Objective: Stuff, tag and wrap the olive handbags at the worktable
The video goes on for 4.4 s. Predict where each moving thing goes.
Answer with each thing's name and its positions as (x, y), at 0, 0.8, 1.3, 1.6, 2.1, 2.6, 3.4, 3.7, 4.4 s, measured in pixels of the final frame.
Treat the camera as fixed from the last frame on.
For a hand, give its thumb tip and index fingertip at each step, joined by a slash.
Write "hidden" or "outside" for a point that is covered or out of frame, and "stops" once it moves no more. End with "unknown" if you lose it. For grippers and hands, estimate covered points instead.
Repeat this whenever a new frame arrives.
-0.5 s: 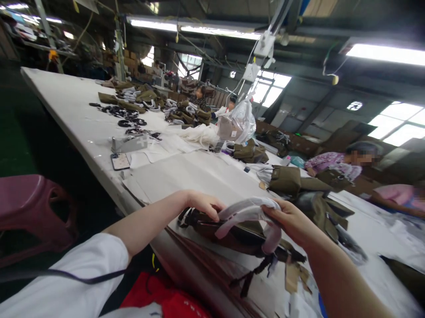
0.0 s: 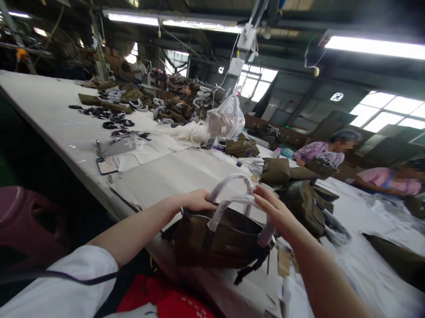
olive handbag with white-wrapped handles: (219, 237) (217, 244) (195, 170) (175, 173) (173, 177) stops
large off-white paper sheet: (189, 190) (189, 190) (189, 190) (189, 190) (213, 218) (211, 215) (214, 212) (215, 213) (219, 214)
left hand: (218, 209)/(215, 212) (207, 194)/(210, 194) (181, 164)/(181, 157) (172, 176)/(174, 174) (233, 285)/(231, 271) (232, 284)/(231, 286) (228, 251)/(229, 255) (230, 250)/(232, 255) (253, 272)/(253, 271)
right hand: (255, 194)/(252, 186) outside/(224, 306) (272, 302)/(268, 290) (261, 286)/(258, 277) (269, 296)/(265, 291) (278, 300)/(274, 295) (264, 269)/(261, 266) (277, 270)/(278, 264) (278, 262)/(265, 265)

